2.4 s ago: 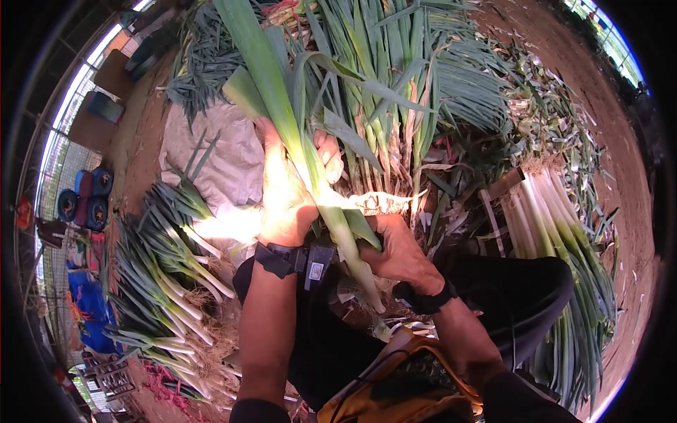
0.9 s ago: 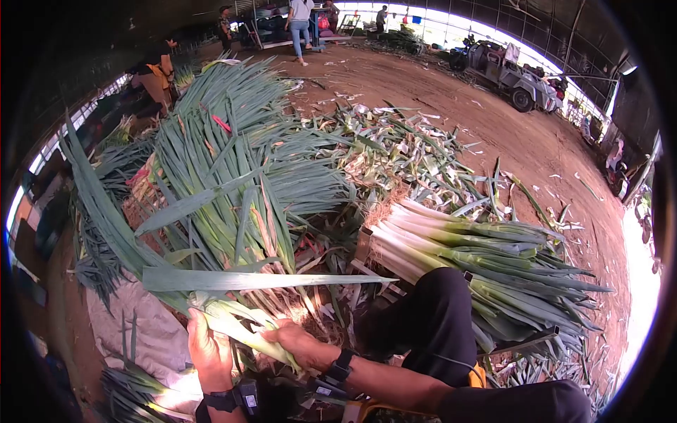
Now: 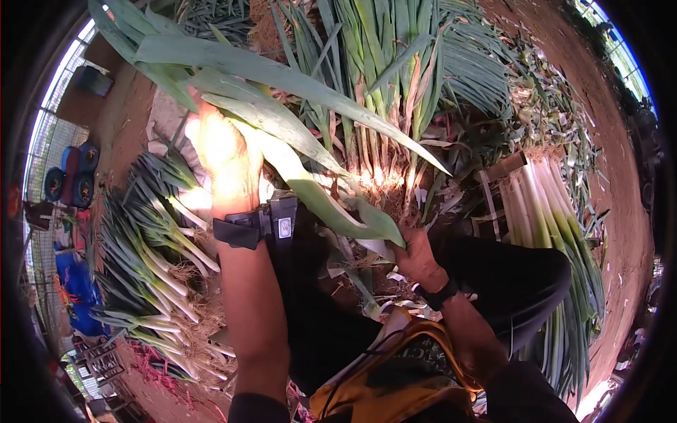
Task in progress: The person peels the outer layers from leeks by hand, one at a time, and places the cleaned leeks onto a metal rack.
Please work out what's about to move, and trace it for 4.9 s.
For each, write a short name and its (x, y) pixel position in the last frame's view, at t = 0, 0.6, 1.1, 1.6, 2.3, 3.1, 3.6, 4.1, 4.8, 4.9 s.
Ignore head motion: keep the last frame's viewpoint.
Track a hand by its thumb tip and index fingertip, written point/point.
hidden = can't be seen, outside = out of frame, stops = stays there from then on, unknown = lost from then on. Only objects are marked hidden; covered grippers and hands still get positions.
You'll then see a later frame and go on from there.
large leek with curved white stalk: (219, 113) (233, 107) (198, 110) (281, 97) (251, 111) (194, 128) (237, 131) (449, 128) (482, 146) (489, 158)
left hand: (192, 83)/(212, 72) (207, 74)/(229, 69) (173, 84)/(190, 76) (276, 69)/(277, 64) (236, 82)/(243, 79) (174, 112)/(187, 101) (202, 117)/(200, 97) (414, 130)/(422, 139) (482, 216)/(472, 199) (481, 214)/(473, 197)
right hand: (392, 242)/(384, 231) (369, 252)/(368, 239) (456, 151)/(455, 149) (396, 177)/(396, 132) (442, 204)/(456, 185) (390, 237)/(386, 240) (359, 277)/(357, 238) (471, 128)/(459, 118) (489, 203)/(490, 166) (503, 210)/(502, 164)

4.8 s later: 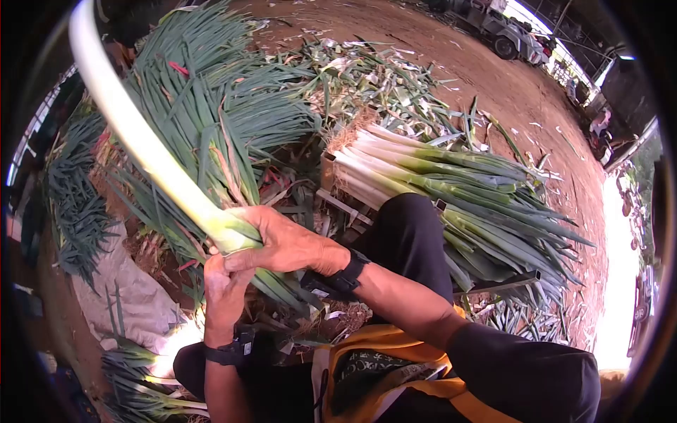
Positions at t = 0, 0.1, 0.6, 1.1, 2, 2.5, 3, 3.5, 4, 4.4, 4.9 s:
large leek with curved white stalk: (217, 224) (223, 228) (554, 44) (449, 145) (442, 171) (437, 173) (431, 181) (433, 184) (428, 187) stops
left hand: (258, 262)/(251, 253) (254, 262)/(253, 251) (248, 245)/(260, 247) (282, 236)/(285, 240) (390, 181)/(394, 167) (389, 181)/(394, 168) (389, 181)/(392, 169) (391, 183)/(392, 170) (389, 171)/(385, 151) stops

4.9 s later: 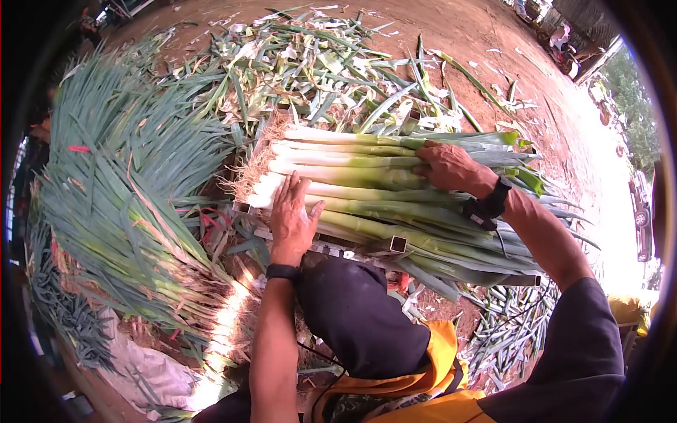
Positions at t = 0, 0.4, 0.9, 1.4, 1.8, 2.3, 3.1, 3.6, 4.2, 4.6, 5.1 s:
left hand: (321, 203)/(306, 179) (325, 200)/(305, 173) (346, 186)/(330, 160) (346, 186)/(329, 159) (347, 186)/(328, 159) (289, 250)/(263, 220) (173, 359)/(157, 345) (183, 356)/(168, 341) (188, 352)/(173, 335) unknown
right hand: (415, 170)/(424, 162) (414, 173)/(423, 171) (410, 185)/(411, 163) (420, 242)/(403, 181) (409, 230)/(401, 186) (421, 246)/(396, 193) (409, 292)/(366, 261) (489, 395)/(446, 353) unknown

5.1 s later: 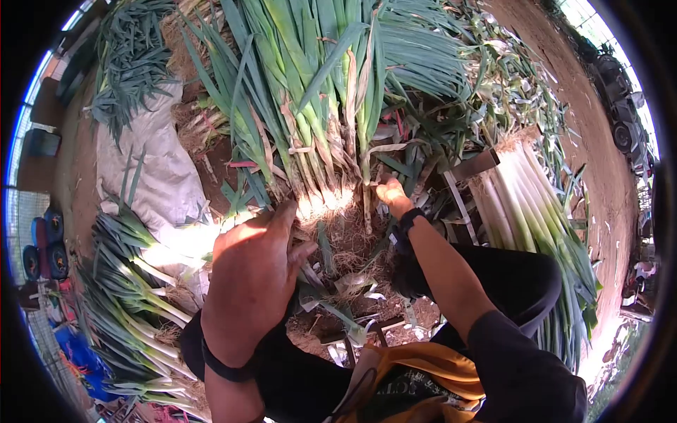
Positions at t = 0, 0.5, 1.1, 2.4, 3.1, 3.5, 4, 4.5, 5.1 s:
leek with long green leaves: (366, 129) (379, 134) (338, 166) (256, 201) (231, 217) (205, 219) (111, 222) (177, 212) (203, 225)
left hand: (309, 250)/(293, 212) (320, 240)/(307, 200) (282, 181)/(290, 159) (180, 205)/(202, 165) (175, 202)/(198, 189) (136, 202)/(170, 190) (49, 247)/(68, 220) (82, 220)/(120, 201) (134, 212)/(168, 205)
right hand: (374, 187)/(376, 179) (370, 186)/(368, 191) (337, 287)/(330, 276) (284, 292)/(280, 256) (278, 297)/(275, 274) (293, 326)/(291, 310) (380, 287)/(386, 280) (265, 295)/(265, 272) (301, 309)/(292, 295)

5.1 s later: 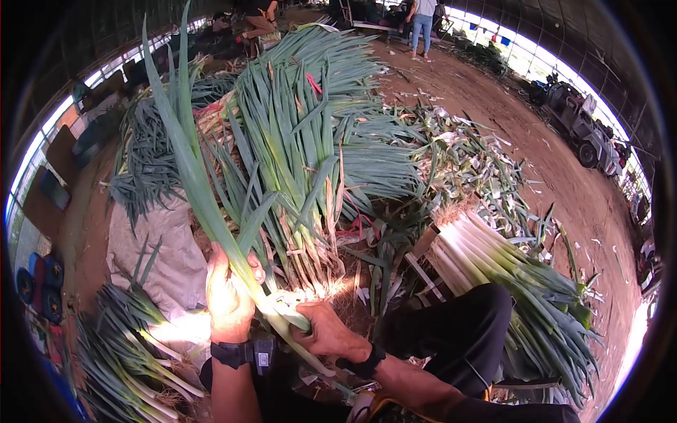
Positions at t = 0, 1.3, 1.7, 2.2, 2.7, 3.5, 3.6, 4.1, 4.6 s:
leek with long green leaves: (241, 270) (259, 267) (264, 268) (255, 264) (184, 269) (167, 273) (167, 274) (207, 263) (203, 271)
left hand: (215, 245)/(235, 245) (238, 242)/(260, 233) (240, 245)/(267, 239) (231, 244)/(258, 234) (159, 245)/(176, 235) (135, 248)/(154, 241) (135, 249)/(153, 242) (177, 237)/(190, 234) (173, 242)/(188, 239)
right hand: (298, 329)/(292, 320) (298, 314)/(297, 314) (306, 305)/(301, 303) (310, 299)/(306, 298) (313, 351)/(305, 337) (350, 318)/(353, 312) (386, 237)/(384, 231) (298, 315)/(304, 280) (299, 296)/(291, 304)

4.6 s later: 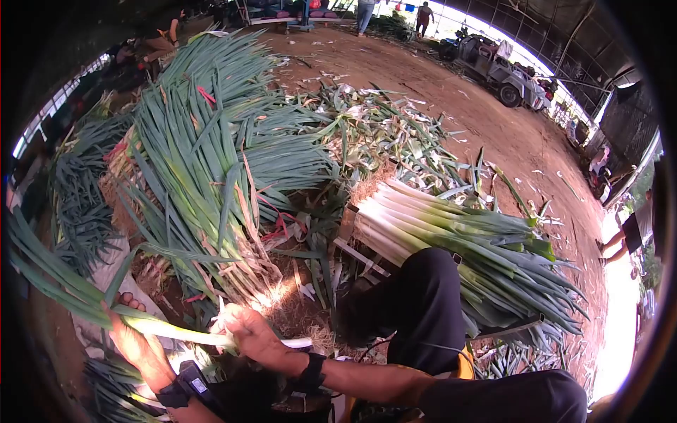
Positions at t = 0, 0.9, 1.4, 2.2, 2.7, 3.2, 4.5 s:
leek with long green leaves: (135, 321) (124, 329) (121, 332) (107, 339) (115, 337) (107, 346) (137, 325)
left hand: (105, 302)/(117, 294) (90, 313)/(102, 301) (87, 316)/(99, 305) (76, 329)/(87, 313) (79, 330)/(90, 314) (74, 333)/(85, 325) (96, 298)/(111, 296)
right hand: (224, 320)/(222, 329) (296, 357)/(297, 353) (249, 336)/(246, 329) (329, 340)/(324, 335) (290, 279)/(276, 283) (315, 351)/(322, 348) (228, 259)/(226, 250)

